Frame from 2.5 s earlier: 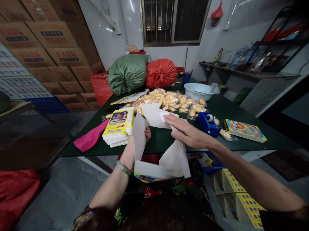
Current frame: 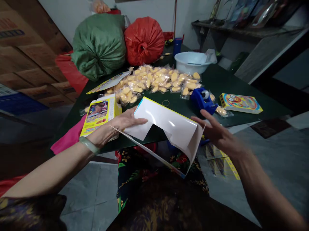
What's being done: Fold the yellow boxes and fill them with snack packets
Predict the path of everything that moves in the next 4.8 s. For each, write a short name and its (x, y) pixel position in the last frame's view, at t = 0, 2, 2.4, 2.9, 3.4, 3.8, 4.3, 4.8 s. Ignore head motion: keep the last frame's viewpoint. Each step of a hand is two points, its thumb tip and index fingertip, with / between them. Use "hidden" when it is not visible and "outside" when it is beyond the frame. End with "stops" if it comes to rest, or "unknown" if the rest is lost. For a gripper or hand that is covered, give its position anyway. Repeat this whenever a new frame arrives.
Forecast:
large white cardboard display box with colorful outside: hidden (160, 130) (160, 134) (157, 140) (145, 64) (173, 113) (174, 116) (171, 112)
right hand: (208, 133)/(199, 107) (174, 124)/(171, 113) (180, 130)/(176, 114) (175, 151)/(175, 122) (191, 131)/(197, 109) (205, 134)/(205, 122) (202, 111)/(213, 93) (170, 132)/(160, 121)

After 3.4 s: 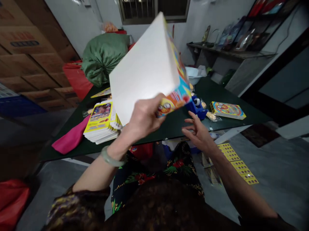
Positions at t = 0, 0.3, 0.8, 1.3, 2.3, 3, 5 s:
large white cardboard display box with colorful outside: (147, 74) (168, 117) (169, 121) (169, 118) (168, 116) (171, 118) hidden
small yellow cartoon snack box: (228, 110) (228, 110) (228, 110) (228, 110) (228, 110) (228, 110) (279, 107)
left hand: (168, 115)/(168, 106) (169, 141)/(168, 129) (158, 141)/(156, 131) (161, 137)/(156, 135) (144, 120)/(144, 124) (143, 122)/(144, 126) unknown
right hand: (183, 130)/(189, 112) (196, 134)/(196, 124) (192, 113)/(201, 99) (166, 134)/(157, 124) (150, 128)/(153, 120) (152, 129)/(153, 129) (288, 109)/(295, 112)

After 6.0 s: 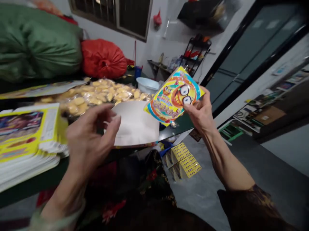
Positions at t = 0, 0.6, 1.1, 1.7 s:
small yellow cartoon snack box: (175, 98) (147, 115) (147, 112) (146, 112)
left hand: (116, 118)/(109, 104) (142, 121)/(142, 115) (139, 119)/(138, 116) (140, 125)/(136, 124)
right hand: (183, 107)/(194, 89) (154, 118)/(157, 103) (150, 117)/(157, 105) (146, 116)/(147, 111)

